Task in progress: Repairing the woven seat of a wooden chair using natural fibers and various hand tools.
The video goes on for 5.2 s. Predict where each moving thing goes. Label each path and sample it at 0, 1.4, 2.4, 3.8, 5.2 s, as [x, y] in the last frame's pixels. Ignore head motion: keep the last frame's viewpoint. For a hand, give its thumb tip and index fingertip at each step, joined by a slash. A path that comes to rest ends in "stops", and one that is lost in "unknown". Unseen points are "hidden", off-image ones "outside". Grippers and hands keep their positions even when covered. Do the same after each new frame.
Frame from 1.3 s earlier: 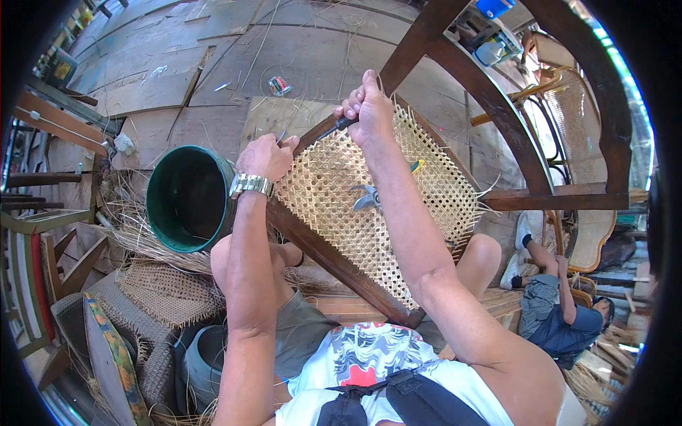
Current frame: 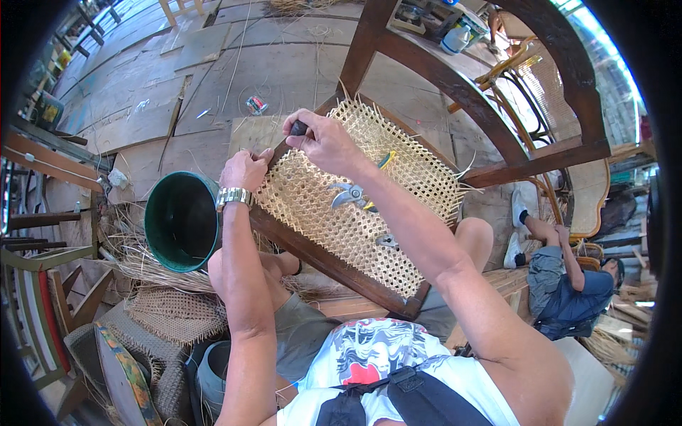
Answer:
black-handled awl: [297, 129] [372, 251] [378, 252] stops
small silver blade: hidden [267, 134] [392, 125] [383, 114] hidden
left hand: [271, 151]/[255, 163] [285, 143]/[266, 148] [389, 138]/[390, 130] [382, 121]/[377, 123] [404, 425]/[412, 396]
right hand: [289, 143]/[288, 132] [379, 253]/[381, 236] [408, 137]/[406, 134] [396, 137]/[399, 129] [417, 159]/[418, 155]

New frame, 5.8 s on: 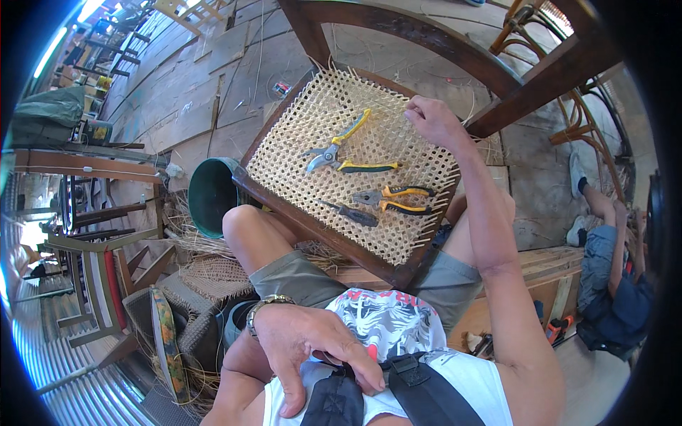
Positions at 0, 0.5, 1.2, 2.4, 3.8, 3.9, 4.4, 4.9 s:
black-handled awl: [355, 215] [355, 215] [355, 215] [355, 215] [355, 215] [355, 215] [355, 215] [504, 267]
yellow-green pruning shears: [340, 154] [340, 154] [518, 221] [469, 353] stops
orange-black pliers: [390, 199] [390, 199] [390, 199] [390, 199] [471, 320] [464, 328] [448, 354] [448, 354]
small silver blade: hidden hidden [301, 240] [300, 280] [337, 245] [328, 244] [323, 262] [319, 259]
left hand: [281, 415]/[373, 386] outside/[362, 397] [316, 236]/[318, 237] [300, 259]/[314, 262] [350, 227]/[355, 232] [340, 235]/[346, 240] [339, 263]/[343, 266] [334, 260]/[339, 263]
right hand: [409, 113]/[411, 109] [358, 164]/[359, 140] [511, 256]/[520, 245] [501, 315]/[505, 312] [461, 317]/[481, 313] [455, 330]/[475, 325] [383, 230]/[395, 202] [498, 274]/[503, 269]

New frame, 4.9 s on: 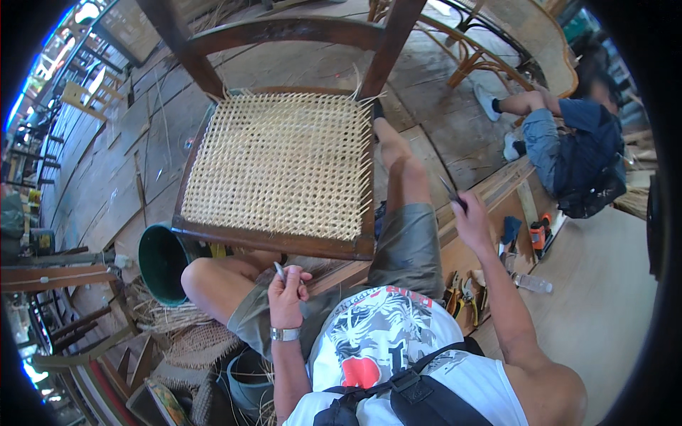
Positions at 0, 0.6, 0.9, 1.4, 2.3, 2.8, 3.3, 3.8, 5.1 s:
small silver blade: [281, 274] [257, 263] [272, 281] [288, 291] [279, 309] [237, 320] [240, 315] [223, 338] [242, 348]
bundle of rattan strips: [176, 316] [176, 316] [176, 316] [176, 316] [176, 316] [176, 316] [176, 316] [193, 344] [190, 344]
left hand: [295, 268]/[302, 269] [270, 251]/[277, 252] [284, 270]/[291, 269] [299, 282]/[306, 281] [283, 305]/[291, 301] [225, 313]/[234, 309] [228, 300]/[233, 303] [213, 324]/[214, 326] [229, 336]/[227, 335]
right hand: [454, 207]/[456, 200] [480, 235]/[485, 225] [326, 200]/[323, 158] [259, 132]/[257, 108] [275, 114]/[281, 105] [285, 163]/[282, 136] [287, 163]/[285, 138] [229, 296]/[215, 274] [244, 332]/[239, 332]

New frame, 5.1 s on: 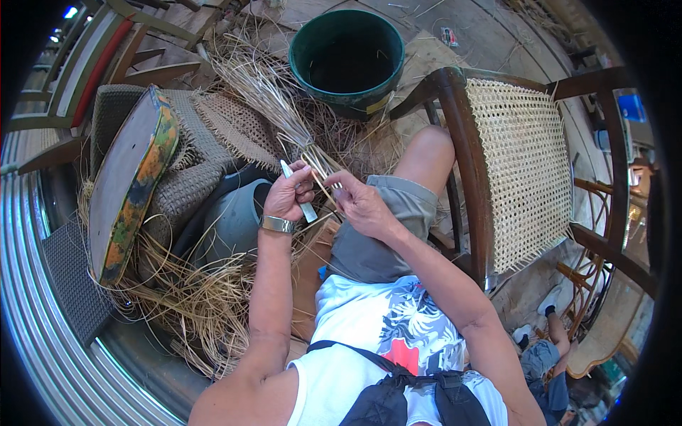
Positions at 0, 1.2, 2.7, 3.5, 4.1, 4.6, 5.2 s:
small silver blade: [298, 192] [237, 128] [248, 120] hidden hidden hidden [549, 291]
bundle of rattan strips: [293, 133] [268, 144] [276, 143] [357, 131] stops
long rattan strand: [325, 186] [339, 194] [446, 241] [505, 287] [535, 255] [434, 287] [551, 310]
blue abrasive pad: hidden hidden [479, 366] [479, 366] [479, 366] [475, 365] [542, 320]
left hand: [305, 169]/[303, 166] [258, 113]/[267, 125] [258, 121]/[259, 127] [464, 251]/[474, 228] [385, 87]/[374, 86] [403, 160]/[398, 153] [548, 300]/[537, 300]
right hand: [336, 192]/[329, 185] [358, 186]/[352, 180] [547, 303]/[543, 310] [476, 272]/[478, 261] [559, 311]/[562, 309] [469, 362]/[479, 362] [533, 323]/[537, 297]

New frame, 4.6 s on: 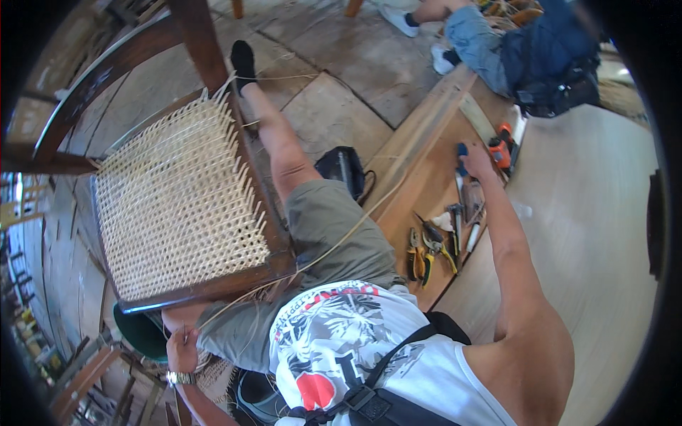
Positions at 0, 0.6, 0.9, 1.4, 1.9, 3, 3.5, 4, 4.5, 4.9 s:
small silver blade: hidden [278, 161] [260, 126] hidden hidden [133, 379] [100, 338] [125, 318] [165, 289] [169, 329]
long rattan strand: [330, 250] [321, 131] [308, 84] [240, 151] [290, 175] hidden [201, 310] [153, 279] [86, 299] [252, 127]
blue abrasive pad: [462, 155] [329, 168] [291, 127] [346, 28] [302, 74] [221, 113] [128, 312] [321, 84] [186, 283] [307, 132]
left hand: [193, 332]/[191, 331] [293, 161]/[298, 178] [271, 132]/[268, 149] [153, 374]/[155, 378] [240, 138]/[234, 139] [119, 357]/[123, 352] [72, 309]/[79, 308] [118, 396]/[127, 400] [177, 284]/[180, 283] [108, 353]/[101, 348]
right hand: [459, 159]/[462, 141] [353, 155]/[318, 139] [281, 119]/[270, 108] [342, 25]/[338, 21] [305, 56]/[306, 55] [247, 73]/[223, 87] [123, 320]/[122, 305] [329, 84]/[317, 74] [200, 276]/[175, 279] [293, 145]/[289, 121]

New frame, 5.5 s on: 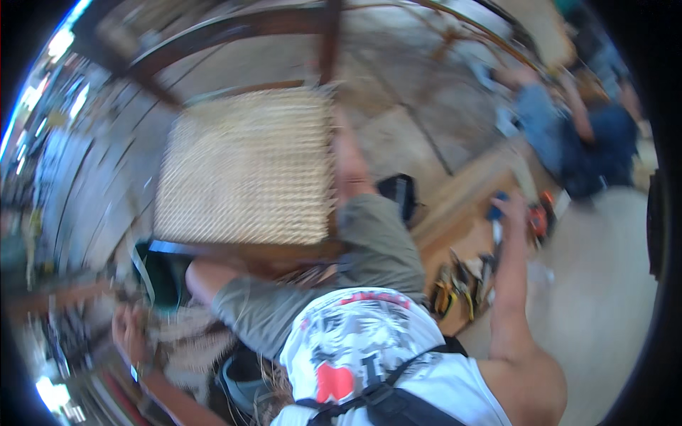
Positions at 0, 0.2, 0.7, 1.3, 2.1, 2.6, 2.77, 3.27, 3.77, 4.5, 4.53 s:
small silver blade: [191, 317] [187, 330] [168, 328] [167, 327] [156, 319] [220, 279] [202, 291] [163, 273] [227, 209] [306, 243] [305, 248]
long rattan strand: [206, 229] [159, 273] [238, 247] [249, 238] [259, 204] [237, 247] [230, 255] [233, 248] [290, 110] [343, 185] [344, 189]
left hand: [128, 311]/[128, 307] [182, 296]/[178, 294] [148, 306]/[153, 305] [157, 307]/[159, 310] [154, 306]/[157, 302] [210, 250]/[215, 249] [191, 268]/[191, 264] [171, 255]/[172, 254] [235, 201]/[224, 191] [318, 239]/[304, 215] [321, 245]/[307, 222]
right hand: [493, 200]/[508, 194] [455, 160]/[456, 142] [374, 173]/[380, 175] [431, 116]/[437, 117] [454, 80]/[455, 80] [236, 242]/[225, 212] [256, 254]/[246, 241] [345, 146]/[345, 147] [334, 139]/[333, 136] [409, 208]/[408, 208] [397, 223]/[397, 223]

